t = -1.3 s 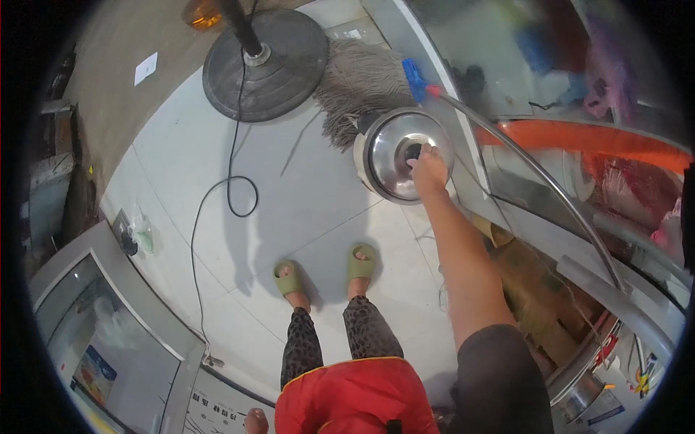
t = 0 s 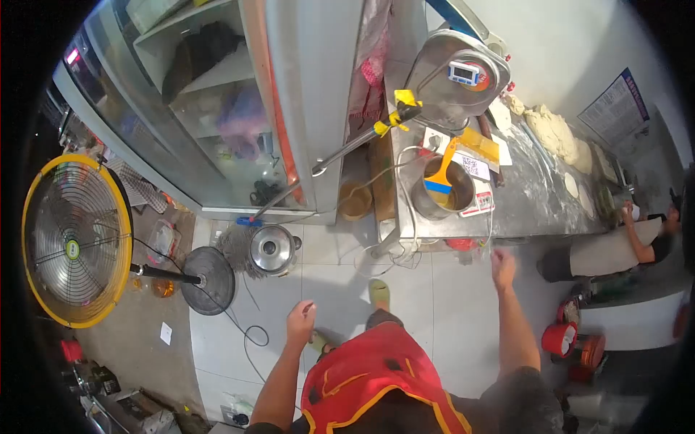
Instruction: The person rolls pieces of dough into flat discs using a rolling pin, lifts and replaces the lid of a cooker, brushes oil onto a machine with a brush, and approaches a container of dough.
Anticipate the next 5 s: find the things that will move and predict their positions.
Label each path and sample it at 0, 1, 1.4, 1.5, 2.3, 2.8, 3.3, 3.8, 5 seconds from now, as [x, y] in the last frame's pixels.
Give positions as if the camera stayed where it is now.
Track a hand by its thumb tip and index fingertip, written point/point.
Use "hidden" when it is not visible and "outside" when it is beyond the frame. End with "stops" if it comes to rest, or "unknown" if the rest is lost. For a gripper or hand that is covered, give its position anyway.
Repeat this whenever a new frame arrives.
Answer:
grey power plug with cord: [432, 141] hidden hidden hidden [436, 139] [425, 131] [361, 210] [339, 229] hidden
left hand: [313, 306]/[311, 302] [437, 142]/[425, 143] [439, 143]/[426, 145] [439, 143]/[427, 145] [439, 142]/[425, 144] [429, 136]/[415, 137] [362, 210]/[353, 212] [335, 238]/[330, 239] [526, 283]/[521, 281]
right hand: [492, 254]/[494, 250] [441, 153]/[438, 130] [440, 152]/[437, 130] [440, 152]/[437, 130] [441, 154]/[436, 129] [438, 156]/[435, 133] [440, 154]/[437, 131] [532, 252]/[538, 241] [532, 374]/[530, 376]

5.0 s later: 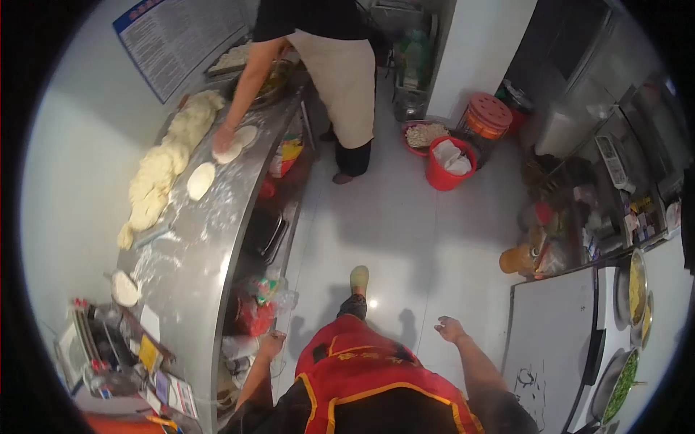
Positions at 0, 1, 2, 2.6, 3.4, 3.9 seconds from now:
left hand: [283, 334]/[282, 336] [405, 72]/[402, 74] [366, 41]/[364, 45] [372, 31]/[370, 32] stops
right hand: [435, 328]/[440, 321] [465, 128]/[468, 129] [407, 52]/[406, 53] [411, 35]/[414, 38] [402, 25]/[404, 27] [404, 27]/[406, 29]

